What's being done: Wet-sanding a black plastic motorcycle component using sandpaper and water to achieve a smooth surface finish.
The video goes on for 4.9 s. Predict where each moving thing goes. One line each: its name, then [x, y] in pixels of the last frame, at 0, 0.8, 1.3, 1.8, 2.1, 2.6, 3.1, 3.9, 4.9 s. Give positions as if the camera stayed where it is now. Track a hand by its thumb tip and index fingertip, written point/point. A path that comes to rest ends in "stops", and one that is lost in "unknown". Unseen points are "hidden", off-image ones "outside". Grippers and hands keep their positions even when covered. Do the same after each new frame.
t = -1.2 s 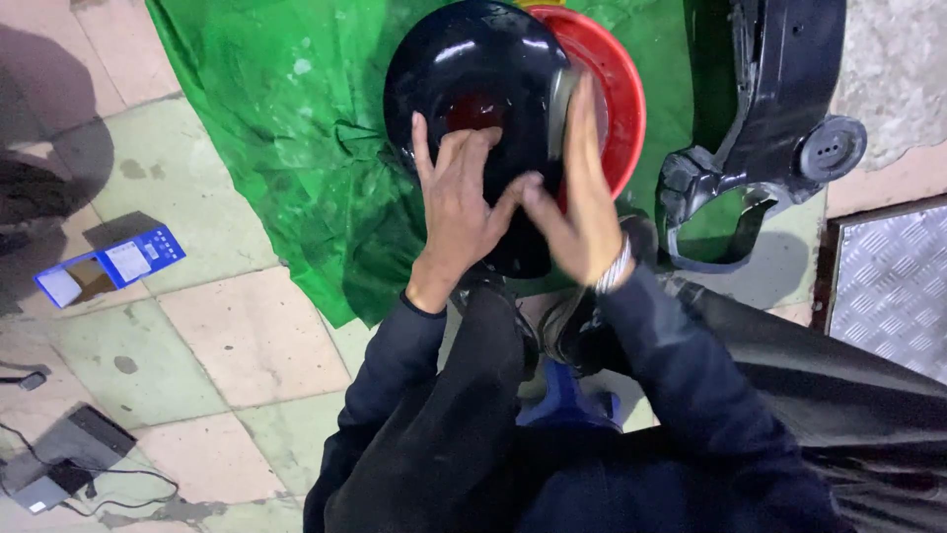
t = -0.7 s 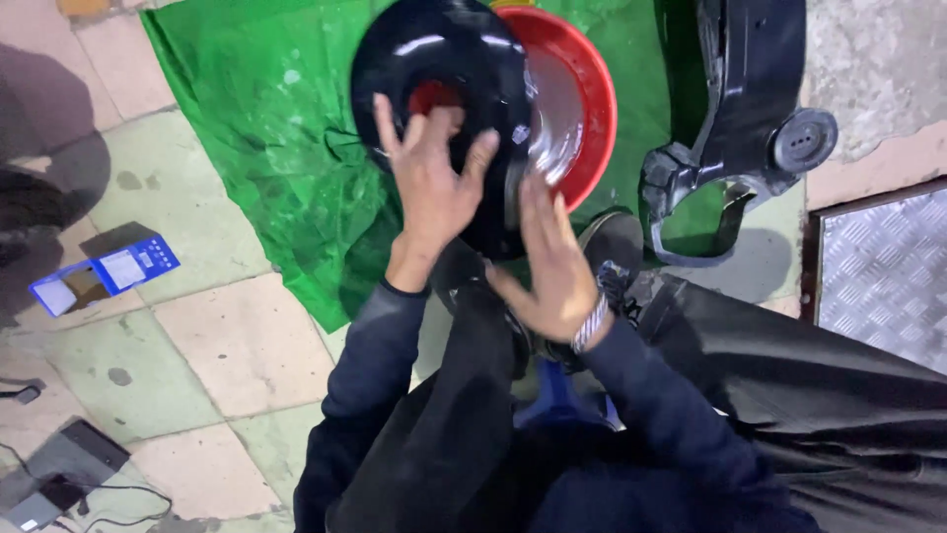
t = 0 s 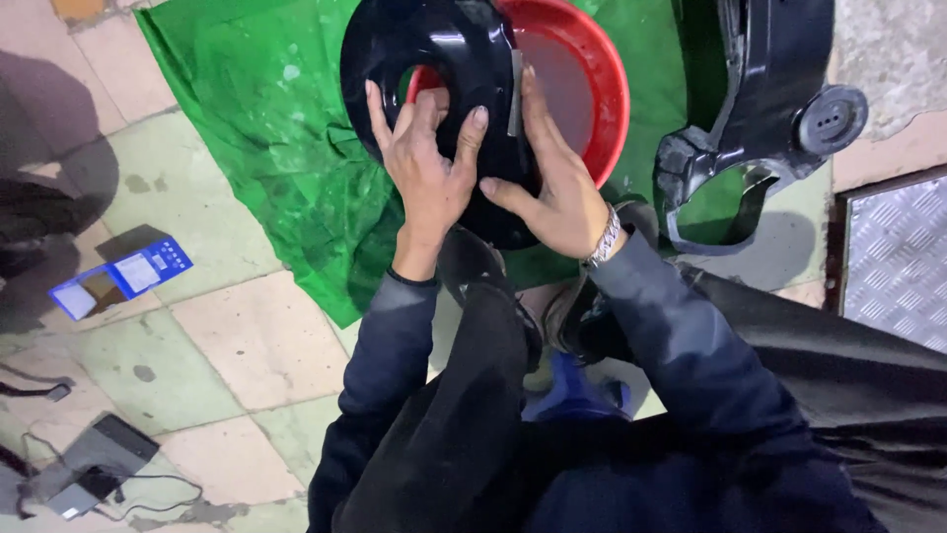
glossy black plastic motorcycle cover: [441, 104] [457, 104] [459, 103] [466, 110] [469, 112] [478, 124] [479, 134] [471, 117] [457, 123]
small gray sandpaper piece: [516, 93] [531, 80] [531, 139] [531, 100] [531, 73] [531, 25] [559, 94] [524, 182] [519, 137]
left hand: [484, 110]/[453, 106] [489, 115]/[461, 109] [489, 115]/[460, 112] [493, 127]/[465, 124] [498, 134]/[468, 130] [500, 154]/[477, 138] [511, 168]/[475, 162] [493, 110]/[461, 145] [474, 100]/[466, 135]
right hand: [498, 208]/[532, 91] [482, 202]/[543, 74] [478, 228]/[540, 103] [494, 128]/[531, 10] [505, 125]/[531, 4] [520, 159]/[538, 23] [538, 200]/[546, 59] [477, 279]/[523, 170] [486, 258]/[522, 150]

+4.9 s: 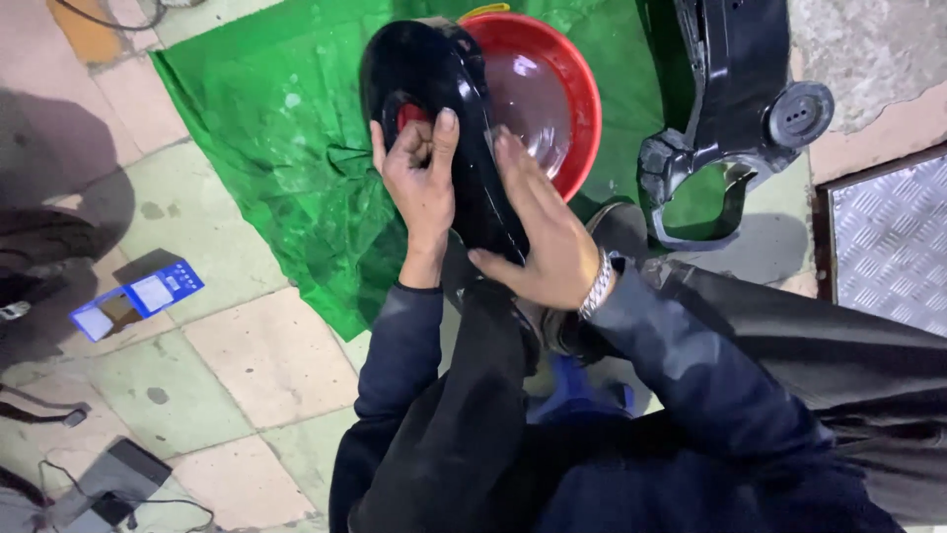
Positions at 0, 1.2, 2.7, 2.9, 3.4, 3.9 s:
glossy black plastic motorcycle cover: [441, 141] [436, 119] [430, 119] [433, 117] stops
small gray sandpaper piece: [496, 148] [495, 135] [485, 153] [495, 82] hidden hidden
left hand: [455, 119]/[450, 152] [448, 158]/[434, 177] [448, 154]/[434, 173] [444, 155]/[437, 173] [444, 148]/[437, 171] [453, 142]/[440, 162]
right hand: [474, 263]/[498, 159] [477, 203]/[495, 137] [463, 191]/[490, 121] [473, 121]/[506, 51] [467, 181]/[505, 110] [455, 223]/[502, 146]

